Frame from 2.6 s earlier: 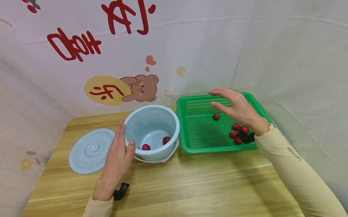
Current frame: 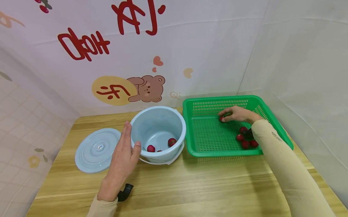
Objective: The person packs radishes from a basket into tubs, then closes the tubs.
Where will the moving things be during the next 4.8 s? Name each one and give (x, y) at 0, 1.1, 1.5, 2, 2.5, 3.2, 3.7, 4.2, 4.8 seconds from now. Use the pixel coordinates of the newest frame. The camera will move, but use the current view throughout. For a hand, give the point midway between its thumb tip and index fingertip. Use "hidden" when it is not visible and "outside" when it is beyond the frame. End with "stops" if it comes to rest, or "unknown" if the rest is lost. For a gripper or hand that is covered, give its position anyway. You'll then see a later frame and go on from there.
red radish: (222, 119) (223, 120) (223, 117) (223, 107) (224, 100) (218, 99) (210, 105) (200, 112) (187, 118)
right hand: (221, 118) (223, 120) (222, 117) (223, 107) (223, 100) (218, 100) (210, 107) (200, 113) (186, 120)

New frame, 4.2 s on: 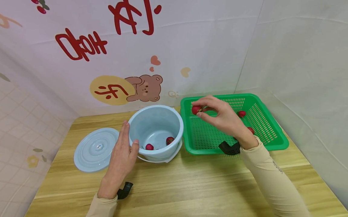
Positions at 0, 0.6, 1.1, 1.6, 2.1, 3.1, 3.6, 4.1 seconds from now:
red radish: (196, 110) (184, 116) (171, 124) (162, 131) (159, 132) hidden hidden hidden
right hand: (196, 111) (183, 118) (170, 127) (160, 133) (157, 135) (164, 140) (183, 142) (207, 138)

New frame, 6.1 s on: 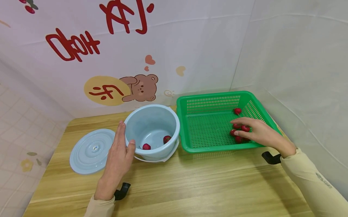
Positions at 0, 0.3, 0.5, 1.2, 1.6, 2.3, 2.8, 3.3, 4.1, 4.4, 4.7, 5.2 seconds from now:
red radish: (233, 133) (233, 133) (233, 133) (233, 133) (234, 133) (237, 128) (239, 127) (241, 128) (235, 131) (228, 130) (219, 129) (204, 129)
right hand: (235, 129) (234, 128) (234, 128) (232, 133) (233, 135) (236, 130) (240, 128) (243, 128) (237, 133) (230, 133) (222, 132) (206, 133)

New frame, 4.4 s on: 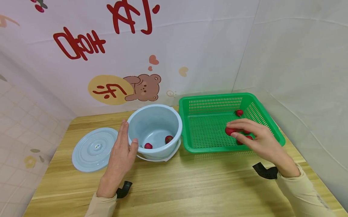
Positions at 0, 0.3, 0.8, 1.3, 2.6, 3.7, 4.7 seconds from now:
red radish: (231, 130) (222, 128) (208, 128) (193, 129) (160, 126) (159, 136) (159, 136)
right hand: (232, 133) (224, 132) (208, 132) (194, 132) (159, 129) (154, 132) (201, 116)

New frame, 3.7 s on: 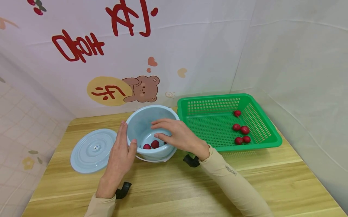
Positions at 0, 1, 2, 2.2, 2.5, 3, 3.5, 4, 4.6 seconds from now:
right hand: (153, 133) (199, 118) (221, 100) (222, 101) (222, 104) (226, 109) (230, 110) (232, 107) (229, 111)

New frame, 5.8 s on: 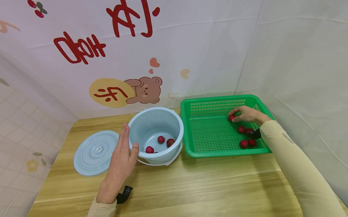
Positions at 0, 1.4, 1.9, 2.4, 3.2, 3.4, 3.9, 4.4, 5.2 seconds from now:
red radish: (232, 118) (231, 112) (231, 108) (228, 110) (218, 116) (212, 119) (198, 134) (176, 139) (165, 140)
right hand: (232, 118) (230, 110) (229, 104) (224, 105) (215, 111) (210, 115) (195, 127) (174, 137) (164, 138)

